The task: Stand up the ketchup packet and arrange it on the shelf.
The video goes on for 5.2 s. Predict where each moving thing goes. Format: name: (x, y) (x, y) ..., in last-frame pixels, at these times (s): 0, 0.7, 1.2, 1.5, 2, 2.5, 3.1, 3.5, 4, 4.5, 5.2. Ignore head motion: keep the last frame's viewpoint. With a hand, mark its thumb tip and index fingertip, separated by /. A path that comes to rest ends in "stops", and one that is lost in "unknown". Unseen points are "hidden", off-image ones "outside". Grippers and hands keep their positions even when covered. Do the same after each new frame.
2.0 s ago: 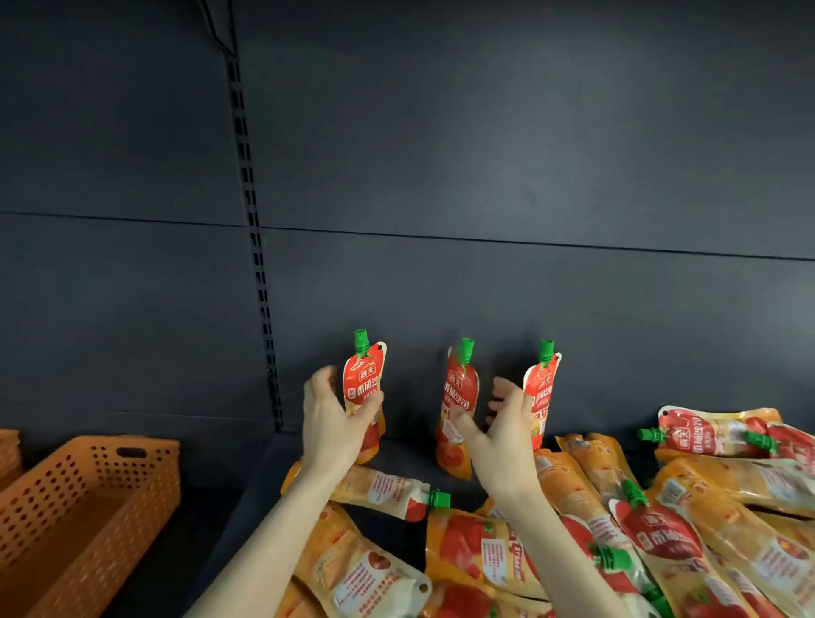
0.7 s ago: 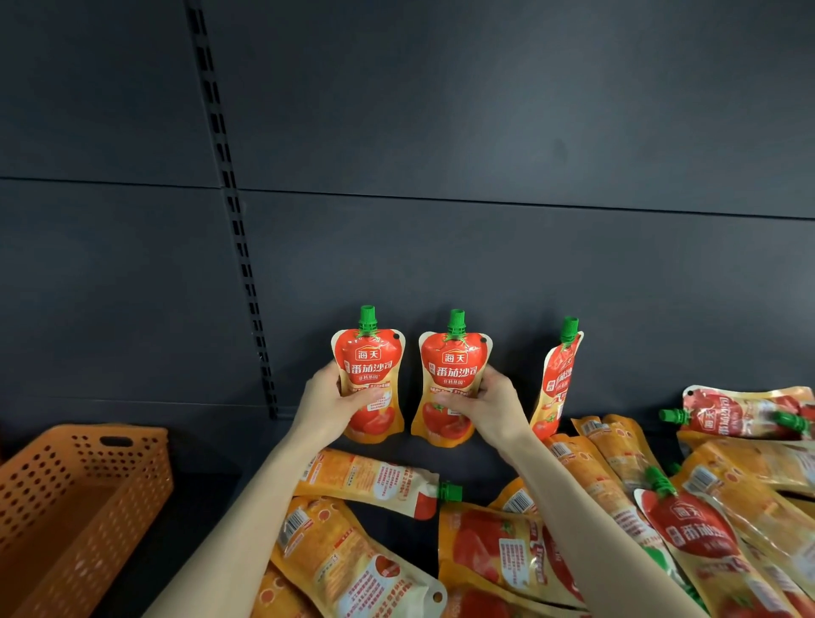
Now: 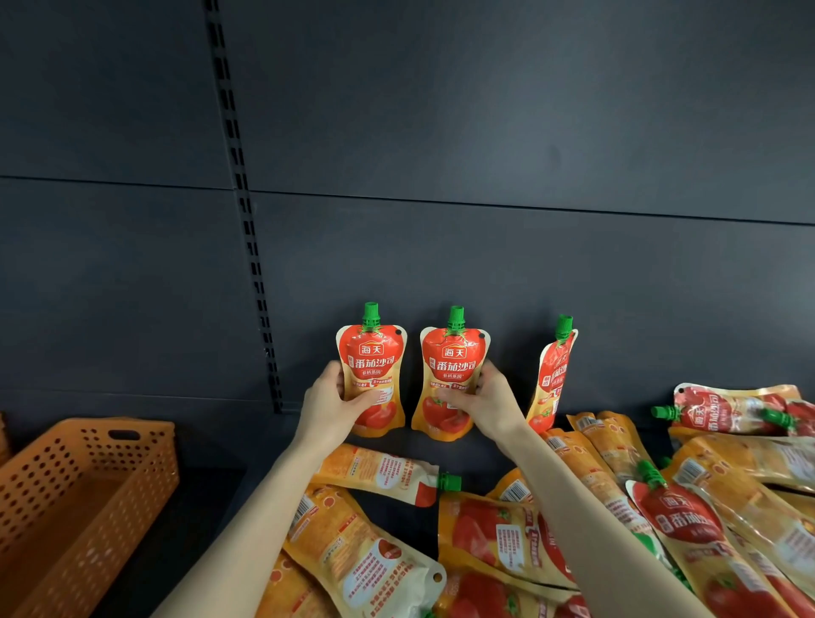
ketchup pouch with green cap: (551, 380) (551, 380) (561, 380) (565, 384) (558, 381) (566, 383) (649, 392) (649, 392) (649, 392) (649, 392) (550, 380)
ketchup pouch with green cap: (614, 447) (614, 447) (614, 447) (618, 446) (631, 421) (660, 396) (681, 376) (664, 393) (665, 399) (646, 420) (627, 386)
left hand: (382, 388)/(359, 366) (450, 416)/(440, 407) (555, 393)/(520, 369) (554, 393)/(536, 372) (539, 387)/(521, 371) (536, 386)/(519, 363) (605, 398)/(567, 372) (628, 410)/(616, 382) (641, 349)/(585, 363) (636, 382)/(633, 362) (552, 394)/(503, 359)
right hand: (435, 389)/(457, 360) (532, 405)/(532, 401) (601, 420)/(621, 397) (595, 434)/(625, 400) (610, 394)/(619, 388) (656, 358)/(669, 341) (700, 346)/(713, 326) (707, 370)/(689, 366) (698, 420)/(706, 399) (669, 451)/(641, 411) (626, 396)/(627, 381)

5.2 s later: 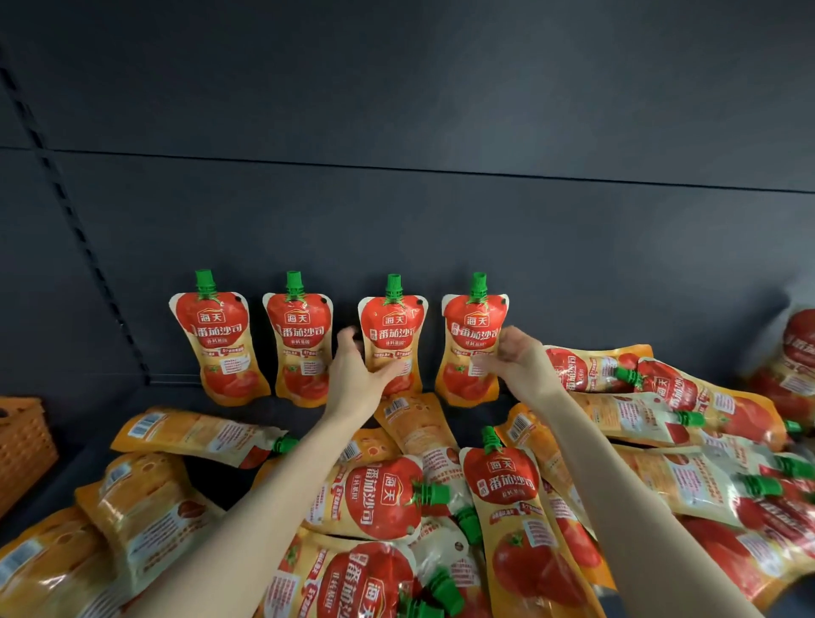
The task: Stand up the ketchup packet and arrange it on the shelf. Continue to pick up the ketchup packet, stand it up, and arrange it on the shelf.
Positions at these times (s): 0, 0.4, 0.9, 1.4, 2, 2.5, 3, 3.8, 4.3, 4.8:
ketchup pouch with green cap: (197, 437) (197, 437) (197, 437) (197, 437) (197, 437) (197, 437) (197, 437) (207, 433) (200, 402) (221, 407)
ketchup pouch with green cap: (148, 516) (148, 516) (148, 516) (148, 516) (148, 516) (148, 516) (148, 516) (148, 516) (148, 516) (148, 542)
left hand: (403, 358)/(362, 326) (404, 361)/(386, 339) (404, 363)/(386, 338) (403, 366)/(388, 341) (403, 365)/(380, 338) (393, 370)/(369, 339) (252, 430)/(253, 419) (206, 456)/(218, 397) (162, 411)/(163, 403) (128, 555)/(154, 497)
right hand: (473, 358)/(478, 344) (460, 373)/(468, 342) (465, 369)/(474, 337) (463, 369)/(476, 338) (463, 368)/(481, 338) (490, 371)/(501, 346) (345, 427)/(344, 411) (230, 435)/(250, 416) (199, 387)/(202, 378) (209, 382)/(215, 363)

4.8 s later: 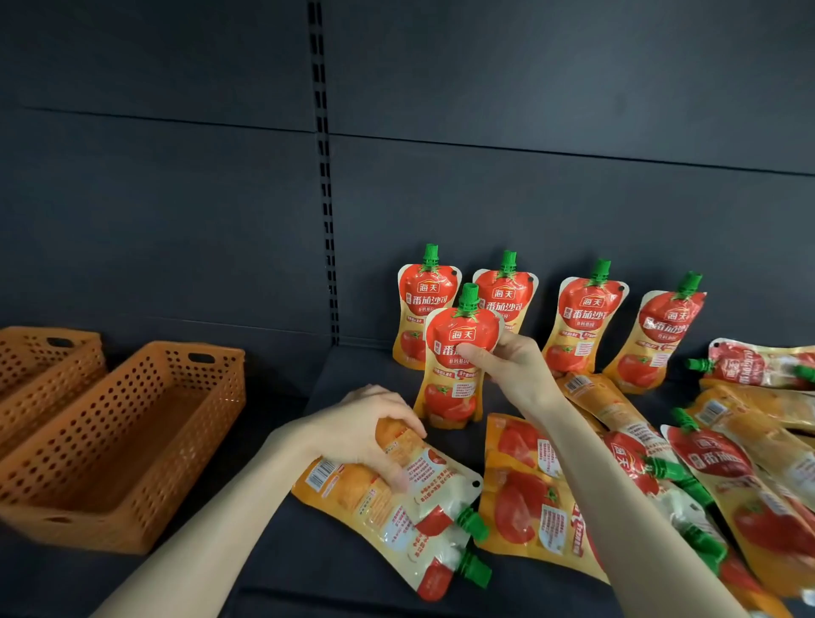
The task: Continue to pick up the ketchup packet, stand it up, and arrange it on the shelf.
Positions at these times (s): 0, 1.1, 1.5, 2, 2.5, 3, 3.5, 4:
ketchup pouch with green cap: (457, 364) (486, 357) (487, 356) (490, 357) (498, 351) stops
ketchup pouch with green cap: (420, 469) (406, 363) (407, 357) (407, 355) (414, 346) (423, 345) stops
left hand: (411, 477)/(423, 433) (420, 378)/(415, 344) (426, 385)/(409, 333) (429, 376)/(415, 337) (435, 362)/(415, 333) (434, 376)/(424, 343) (432, 374)/(419, 340) (429, 375)/(402, 341)
right hand: (460, 341)/(460, 325) (489, 347)/(490, 328) (485, 358)/(494, 333) (490, 356)/(497, 336) (487, 365)/(496, 339) (489, 366)/(495, 342) (488, 370)/(492, 345) (488, 370)/(499, 345)

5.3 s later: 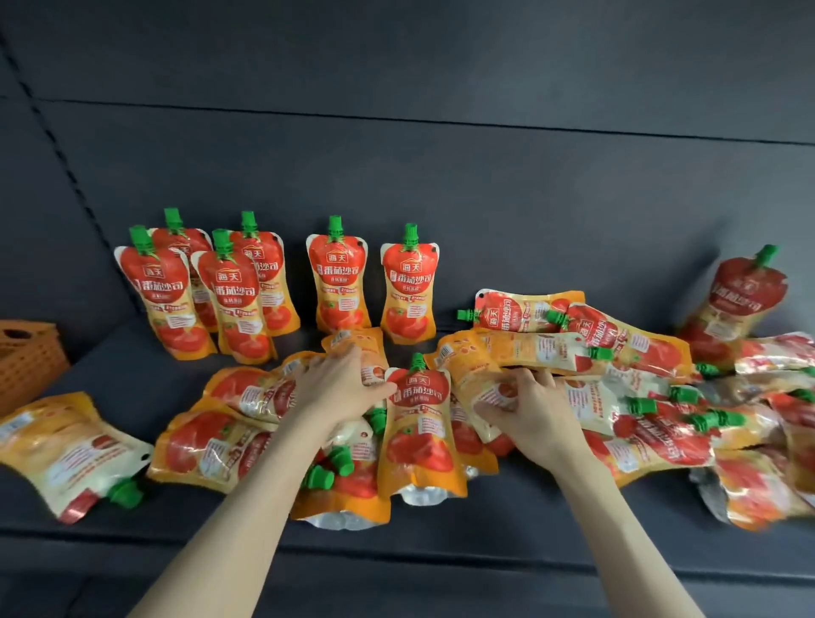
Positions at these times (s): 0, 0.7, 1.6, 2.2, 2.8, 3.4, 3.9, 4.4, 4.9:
ketchup pouch with green cap: (362, 361) (365, 361) (360, 367) (360, 363) (368, 364) (359, 317) (358, 308) (341, 304) (328, 305)
ketchup pouch with green cap: (481, 382) (487, 376) (483, 364) (479, 366) (453, 342) (417, 316) (416, 307) (400, 305) (386, 306)
left hand: (398, 381)/(359, 355) (384, 375)/(366, 336) (375, 360)/(366, 352) (374, 394)/(373, 354) (351, 391)/(361, 380) (347, 296)/(347, 293) (365, 318)/(351, 285) (345, 311)/(338, 277) (333, 319)/(325, 288)
right hand: (476, 401)/(504, 373) (491, 375)/(491, 360) (500, 350)/(493, 345) (499, 357)/(491, 351) (453, 357)/(456, 320) (420, 290)/(427, 281) (406, 306)/(426, 278) (393, 307)/(412, 285) (382, 317)/(393, 295)

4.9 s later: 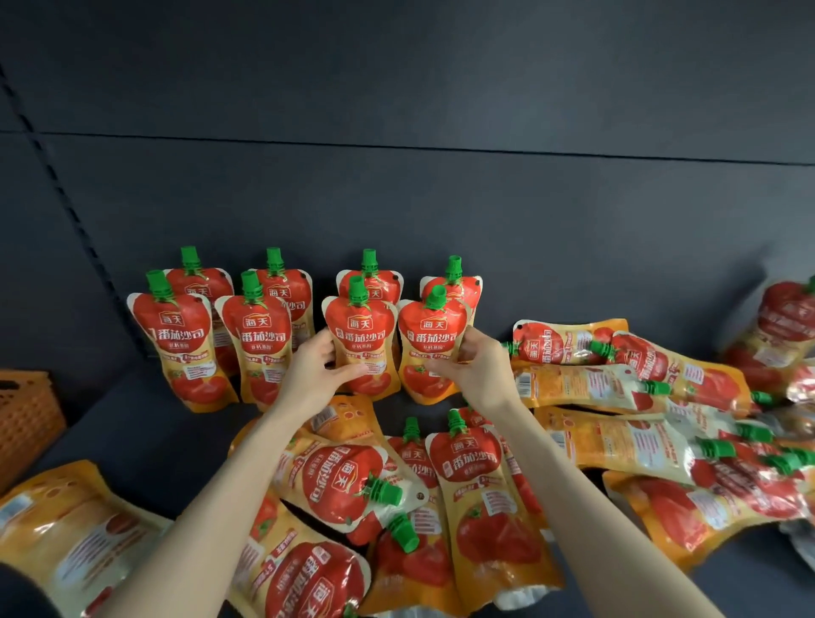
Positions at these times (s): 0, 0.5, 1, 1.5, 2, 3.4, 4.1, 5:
ketchup pouch with green cap: (318, 473) (318, 473) (318, 473) (318, 473) (314, 476) (127, 386) stops
ketchup pouch with green cap: (486, 512) (486, 512) (486, 512) (486, 512) (487, 507) (228, 378) (228, 387) (219, 382)
left hand: (370, 364)/(358, 328) (379, 365)/(368, 330) (377, 365)/(363, 331) (375, 367)/(353, 339) (358, 497)/(362, 434) (145, 353)/(132, 330) (140, 394)/(130, 356) (129, 409)/(106, 356)
right hand: (425, 359)/(434, 334) (438, 364)/(445, 341) (439, 367)/(445, 342) (441, 367)/(462, 350) (454, 483)/(484, 445) (225, 397)/(239, 367) (213, 410)/(242, 377) (218, 412)/(259, 373)

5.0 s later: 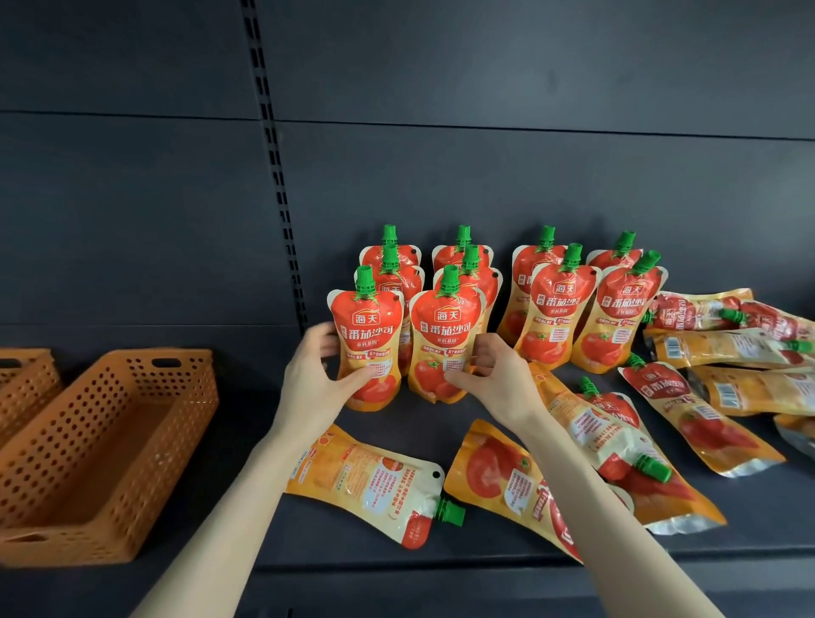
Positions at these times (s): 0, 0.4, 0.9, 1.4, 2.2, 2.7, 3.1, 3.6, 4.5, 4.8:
ketchup pouch with green cap: (363, 484) (363, 484) (364, 495) (368, 499) (371, 404) (370, 402) (372, 404) (371, 399) (377, 387) (380, 386)
ketchup pouch with green cap: (528, 493) (528, 493) (512, 490) (518, 471) (485, 405) (496, 411) (495, 417) (479, 396) (473, 378) (473, 379)
left hand: (381, 366)/(343, 322) (421, 462)/(396, 430) (468, 570)/(416, 477) (435, 527)/(420, 473) (387, 405)/(380, 385) (393, 427)/(384, 404) (395, 429)/(389, 406) (396, 438)/(378, 402) (398, 430)/(374, 387) (401, 431)/(376, 388)
right hand: (444, 369)/(464, 337) (497, 442)/(502, 414) (553, 586)/(542, 476) (576, 532)/(564, 508) (468, 420)/(474, 398) (521, 422)/(492, 380) (520, 450)/(475, 391) (460, 437)/(481, 395) stops

